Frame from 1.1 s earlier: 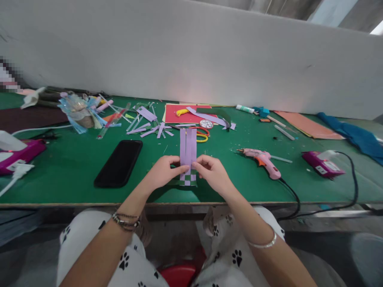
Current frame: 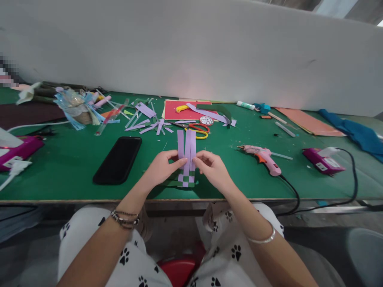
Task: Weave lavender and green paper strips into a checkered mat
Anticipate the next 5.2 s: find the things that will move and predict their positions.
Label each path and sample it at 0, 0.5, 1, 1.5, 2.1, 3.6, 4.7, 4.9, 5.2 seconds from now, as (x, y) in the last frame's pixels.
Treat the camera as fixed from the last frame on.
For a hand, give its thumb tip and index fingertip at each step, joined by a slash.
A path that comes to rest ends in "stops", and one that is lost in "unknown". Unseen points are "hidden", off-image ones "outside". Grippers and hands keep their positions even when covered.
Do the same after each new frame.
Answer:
lavender and green woven paper mat: (187, 167) (187, 168) (186, 168) (183, 167) (180, 168) (181, 167) (179, 170) (177, 166) (176, 155)
left hand: (189, 159)/(188, 161) (190, 159)/(186, 164) (188, 158)/(189, 160) (187, 154)/(183, 158) (186, 156)/(181, 161) (181, 159)/(176, 162) (184, 156)/(183, 159) (179, 150)/(178, 152) (164, 138)/(162, 141)
right hand: (192, 159)/(194, 164) (193, 158)/(197, 164) (194, 158)/(198, 163) (197, 159)/(201, 162) (200, 157)/(200, 161) (200, 152)/(205, 159) (199, 156)/(206, 163) (200, 156)/(206, 161) (202, 151)/(206, 158)

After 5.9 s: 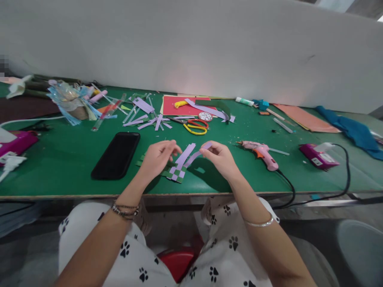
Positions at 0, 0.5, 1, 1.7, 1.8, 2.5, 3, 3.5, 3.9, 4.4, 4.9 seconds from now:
left hand: (178, 142)/(179, 156) (190, 158)/(188, 162) (189, 156)/(187, 162) (191, 159)/(186, 165) (191, 158)/(186, 164) (172, 143)/(171, 149) (191, 162)/(189, 162) (172, 142)/(171, 147) (181, 152)/(181, 154) (193, 165)/(188, 173) (193, 164)/(189, 173)
right hand: (199, 150)/(203, 153) (198, 151)/(200, 154) (186, 159)/(191, 163) (191, 159)/(192, 164) (191, 159)/(193, 164) (195, 156)/(198, 161) (191, 158)/(195, 163) (193, 157)/(198, 162) (190, 160)/(195, 163) (193, 156)/(193, 160) (197, 151)/(201, 158)

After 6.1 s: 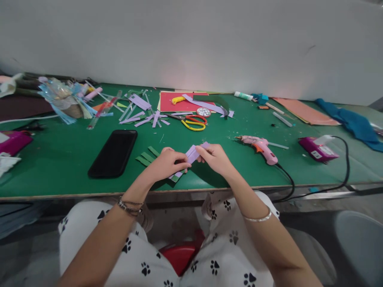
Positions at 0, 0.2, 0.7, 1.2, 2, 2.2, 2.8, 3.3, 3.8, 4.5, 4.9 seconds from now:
left hand: (192, 165)/(185, 172) (190, 161)/(186, 170) (191, 165)/(185, 170) (183, 169)/(187, 152) (184, 168)/(190, 157) (184, 169)/(190, 157) (183, 169)/(187, 157) (183, 168)/(187, 166) (177, 171)/(185, 168) stops
right hand: (194, 147)/(198, 161) (186, 159)/(191, 163) (190, 150)/(198, 168) (195, 152)/(202, 162) (189, 158)/(194, 145) (192, 156)/(195, 146) (191, 160)/(187, 160) (192, 162)/(192, 164) (194, 158)/(192, 164) (210, 146)/(210, 151) (193, 163)/(191, 165)

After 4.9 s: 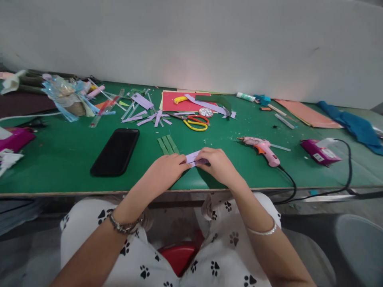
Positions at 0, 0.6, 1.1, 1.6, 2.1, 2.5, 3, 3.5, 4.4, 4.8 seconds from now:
left hand: (181, 171)/(190, 167) (182, 170)/(188, 168) (182, 167)/(182, 166) (183, 168)/(181, 168) (181, 169)/(183, 168) (181, 167)/(184, 163) (180, 168)/(183, 161) (179, 165)/(178, 168) (177, 167)/(176, 166) (176, 166)/(177, 165)
right hand: (195, 164)/(193, 165) (202, 154)/(200, 159) (197, 161)/(194, 162) (192, 162)/(190, 164) (214, 149)/(211, 153) (220, 148)/(217, 151) (191, 169)/(190, 163) (191, 169)/(187, 167) (194, 167)/(195, 170) (195, 159)/(197, 177)

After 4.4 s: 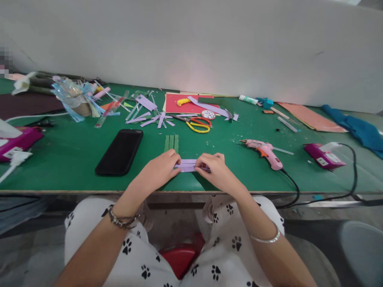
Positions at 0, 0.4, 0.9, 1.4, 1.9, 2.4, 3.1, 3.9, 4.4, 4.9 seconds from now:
pink hot glue gun: (264, 149) (264, 149) (264, 149) (264, 149) (264, 149) (263, 148) (217, 144) (206, 150) (215, 148) (225, 146)
left hand: (179, 168)/(178, 167) (178, 167)/(179, 166) (176, 168)/(178, 168) (177, 160)/(177, 163) (176, 153)/(177, 164) (171, 156)/(169, 166) (170, 158)/(170, 166) (169, 157)/(170, 165) (168, 157)/(169, 165) (172, 157)/(169, 165)
right hand: (196, 168)/(197, 171) (197, 161)/(199, 179) (192, 171)/(194, 177) (195, 167)/(198, 173) (204, 162)/(207, 168) (260, 157)/(267, 158) (216, 158)/(224, 149) (212, 160)/(215, 152) (222, 157)/(223, 150) (230, 156)/(232, 149)

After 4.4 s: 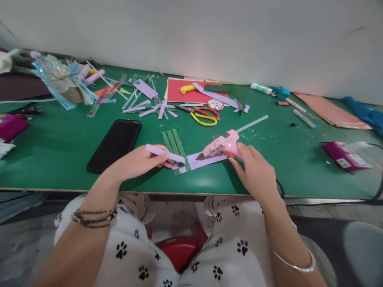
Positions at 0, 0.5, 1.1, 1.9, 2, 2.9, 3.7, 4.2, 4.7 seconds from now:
pink hot glue gun: (224, 145) (236, 144) (247, 143) (285, 142) (284, 147) (281, 150) stops
left hand: (170, 155)/(170, 164) (174, 156)/(171, 164) (171, 156)/(171, 164) (174, 155)/(172, 164) (175, 155)/(172, 165) (181, 167)/(180, 164) (180, 168)/(188, 167) stops
right hand: (231, 156)/(233, 148) (242, 155)/(243, 147) (251, 156)/(253, 147) (277, 153)/(285, 151) (278, 152)/(285, 151) (197, 146)/(201, 153) (209, 149)/(205, 148) (212, 150)/(208, 149) (215, 149)/(211, 151)

